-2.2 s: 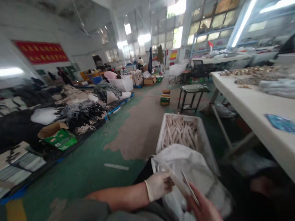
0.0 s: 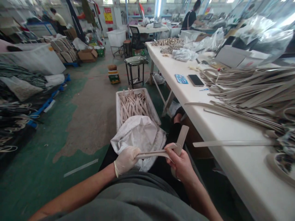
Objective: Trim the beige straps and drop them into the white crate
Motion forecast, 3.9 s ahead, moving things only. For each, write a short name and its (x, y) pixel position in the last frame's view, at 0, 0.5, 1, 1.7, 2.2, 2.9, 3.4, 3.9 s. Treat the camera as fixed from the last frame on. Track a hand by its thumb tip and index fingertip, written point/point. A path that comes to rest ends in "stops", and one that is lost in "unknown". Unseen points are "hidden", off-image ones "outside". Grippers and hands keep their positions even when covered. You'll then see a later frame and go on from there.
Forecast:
beige strap: (152, 153) (146, 153) hidden hidden hidden hidden hidden hidden
beige strap: (181, 140) (189, 158) (170, 133) (176, 145) (175, 144) (175, 142) (156, 135) (169, 125)
left hand: (144, 159)/(142, 161) (126, 120)/(127, 121) unknown
right hand: (165, 148)/(163, 150) (178, 161)/(176, 161) (165, 136)/(164, 136) (169, 148)/(167, 147) (169, 147)/(166, 147) (168, 146)/(166, 148) (153, 136)/(143, 148) (158, 134)/(159, 137)

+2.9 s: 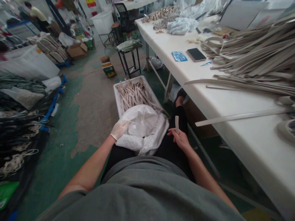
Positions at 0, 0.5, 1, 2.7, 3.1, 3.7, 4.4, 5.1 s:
beige strap: hidden hidden hidden hidden (151, 129) (173, 144) (173, 142) (173, 141)
beige strap: (177, 125) (155, 120) (168, 107) hidden (160, 120) (147, 127) (146, 128) (141, 130)
left hand: (128, 123)/(131, 123) (142, 122)/(151, 118) (143, 150)/(157, 154) (93, 90)/(97, 93) (136, 121)/(136, 126) (142, 127)/(142, 130) (144, 129)/(143, 131) (146, 132)/(147, 134)
right hand: (171, 129)/(169, 131) (153, 121)/(145, 134) (157, 118)/(158, 121) unknown

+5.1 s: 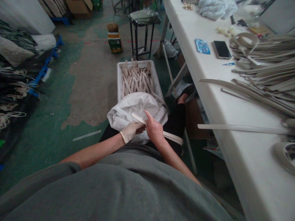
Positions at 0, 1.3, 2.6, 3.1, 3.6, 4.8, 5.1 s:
beige strap: (170, 137) (135, 125) (140, 129) (125, 120) (136, 139) (148, 119) (152, 91)
beige strap: (140, 119) (134, 119) (153, 130) (159, 130) (176, 114) (187, 126) (173, 105)
left hand: (145, 122)/(145, 124) (126, 120)/(126, 121) (126, 119)/(130, 123) (124, 105)/(125, 102) (132, 132)/(136, 128) (140, 79)/(140, 83) (139, 59)/(140, 64)
right hand: (148, 123)/(145, 112) (135, 126)/(139, 133) (147, 132)/(148, 139) (151, 135)/(148, 133) (167, 117)/(160, 110) (178, 125)/(174, 126) (170, 106)/(168, 105)

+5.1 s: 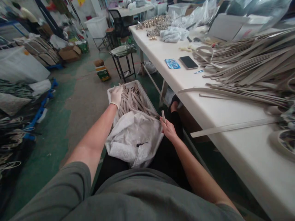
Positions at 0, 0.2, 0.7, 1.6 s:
beige strap: (164, 118) (161, 130) (153, 140) (140, 133)
left hand: (122, 86)/(124, 89) (138, 125)/(135, 129) (132, 132)/(132, 134) (141, 153)/(142, 155)
right hand: (160, 119)/(159, 118) (159, 134)/(155, 131) (149, 145)/(146, 148) (135, 140)/(138, 143)

